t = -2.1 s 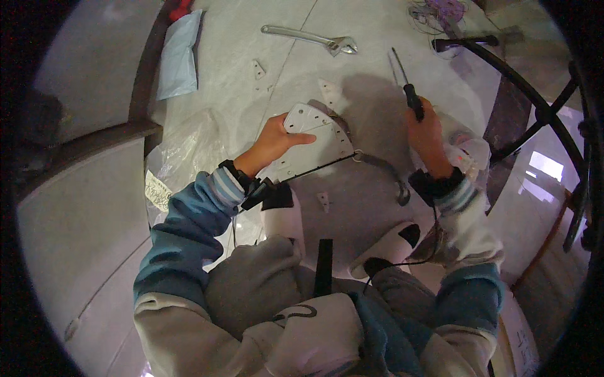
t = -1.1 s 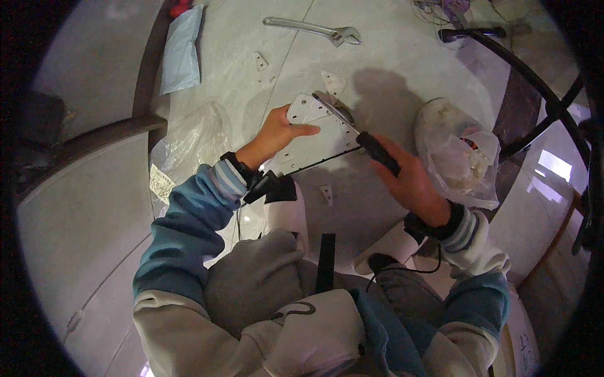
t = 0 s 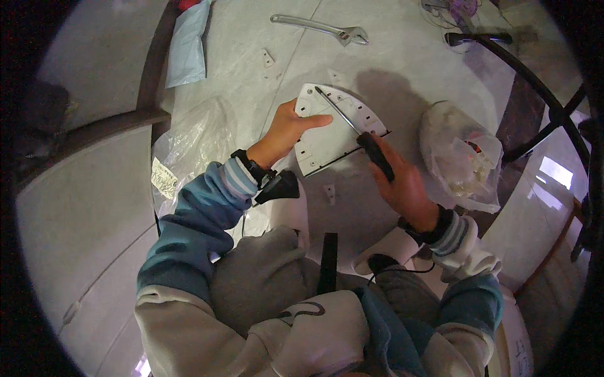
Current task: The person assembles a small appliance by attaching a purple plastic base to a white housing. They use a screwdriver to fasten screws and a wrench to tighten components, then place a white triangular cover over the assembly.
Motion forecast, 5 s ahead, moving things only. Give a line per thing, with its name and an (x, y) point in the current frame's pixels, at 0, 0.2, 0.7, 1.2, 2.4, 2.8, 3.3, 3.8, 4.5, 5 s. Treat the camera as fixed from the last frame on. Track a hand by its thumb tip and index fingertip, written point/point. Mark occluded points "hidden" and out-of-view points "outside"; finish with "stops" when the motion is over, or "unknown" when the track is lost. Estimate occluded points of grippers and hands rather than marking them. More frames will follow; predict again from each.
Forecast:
white triangular housing: (335, 128) (330, 127) (295, 115) (331, 126) (362, 142) (327, 169) (332, 161) (328, 166) (350, 145) (352, 145)
black-handled screwdriver: (362, 138) (368, 140) (448, 186) (463, 173) (439, 116) (362, 127) (360, 122) (357, 115) (417, 81) (428, 109)
coil of wire cable: (348, 114) (348, 114) (348, 114) (348, 114) (348, 114) (348, 114) (354, 127) (349, 128) (409, 99) (410, 99)
gray strap with key ring: (395, 165) (395, 165) (395, 165) (395, 165) (395, 165) (395, 165) (412, 98) (409, 101) (458, 74) (456, 75)
left hand: (329, 121)/(330, 108) (322, 118)/(323, 107) (289, 109)/(292, 100) (328, 122)/(331, 110) (355, 136)/(361, 121) (324, 170)/(334, 151) (330, 165)/(336, 149) (326, 168)/(335, 151) (352, 142)/(348, 124) (348, 144)/(349, 124)
right hand: (371, 167)/(377, 134) (379, 170)/(380, 140) (450, 209)/(449, 179) (452, 197)/(461, 185) (420, 133)/(428, 130) (356, 142)/(362, 131) (356, 136)/(360, 126) (353, 128)/(364, 123) (419, 93)/(423, 90) (415, 117)/(420, 118)

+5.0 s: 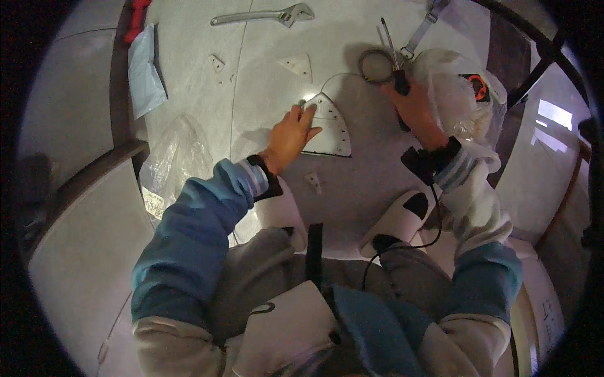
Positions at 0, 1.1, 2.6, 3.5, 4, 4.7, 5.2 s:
black-handled screwdriver: (397, 72) (374, 118) (367, 126) (367, 132) (365, 135) (353, 110) (344, 109)
left hand: (319, 129)/(315, 107) (333, 122)/(324, 108) (331, 122)/(327, 105) (331, 122)/(328, 105) (332, 122)/(330, 103) (332, 122)/(325, 103) (334, 122)/(324, 104)
right hand: (383, 84)/(392, 83) (388, 140)/(382, 112) (391, 142)/(369, 119) (384, 148)/(370, 125) (376, 157)/(371, 130) (374, 119)/(367, 98) (366, 121)/(358, 106)

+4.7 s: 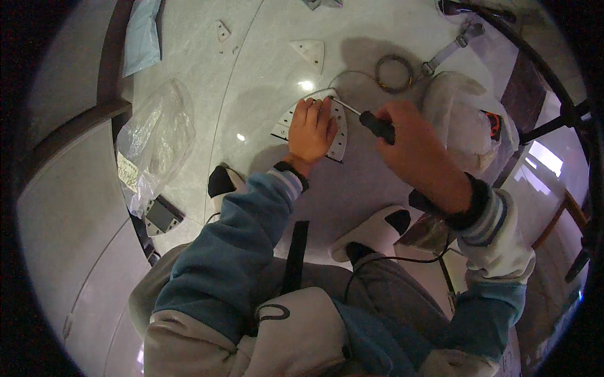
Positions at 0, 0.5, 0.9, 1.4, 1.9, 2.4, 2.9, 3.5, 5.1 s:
black-handled screwdriver: (363, 117) (354, 114) (356, 107) (352, 109) (347, 113) (343, 109) (346, 104) (334, 98) (350, 104)
left hand: (333, 120)/(330, 99) (335, 120)/(329, 99) (337, 120)/(331, 100) (340, 122)/(333, 100) (338, 121)/(332, 100) (340, 121)/(333, 100) (340, 122)/(335, 101) (341, 122)/(336, 102) (345, 124)/(341, 106)
right hand: (383, 131)/(381, 107) (375, 132)/(371, 115) (373, 111)/(380, 97) (365, 114)/(373, 93) (357, 125)/(368, 120) (371, 124)/(359, 102) (369, 108)/(367, 86) (356, 100)/(347, 84) (370, 125)/(374, 96)

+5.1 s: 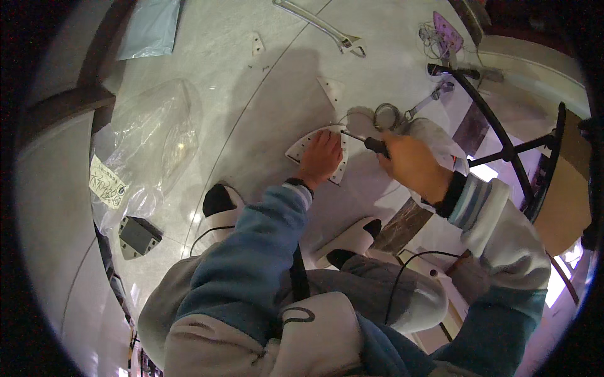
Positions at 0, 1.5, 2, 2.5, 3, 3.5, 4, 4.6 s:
white triangular housing: (323, 153) (339, 157) (342, 162) (355, 155) (356, 137) stops
black-handled screwdriver: (367, 142) (365, 153) (373, 166) (387, 184) (389, 173) (387, 162) (386, 168) (389, 166)
left hand: (341, 151)/(339, 136) (344, 149)/(325, 122) (350, 152)/(331, 133) (362, 146)/(357, 132) (362, 130)/(359, 118) (356, 129)/(351, 118) stops
right hand: (381, 160)/(385, 140) (373, 167)/(380, 173) (383, 184)/(387, 179) (392, 201)/(393, 198) (389, 193)/(402, 178) (393, 181)/(397, 170) (391, 189)/(401, 179) (403, 180)/(396, 184)

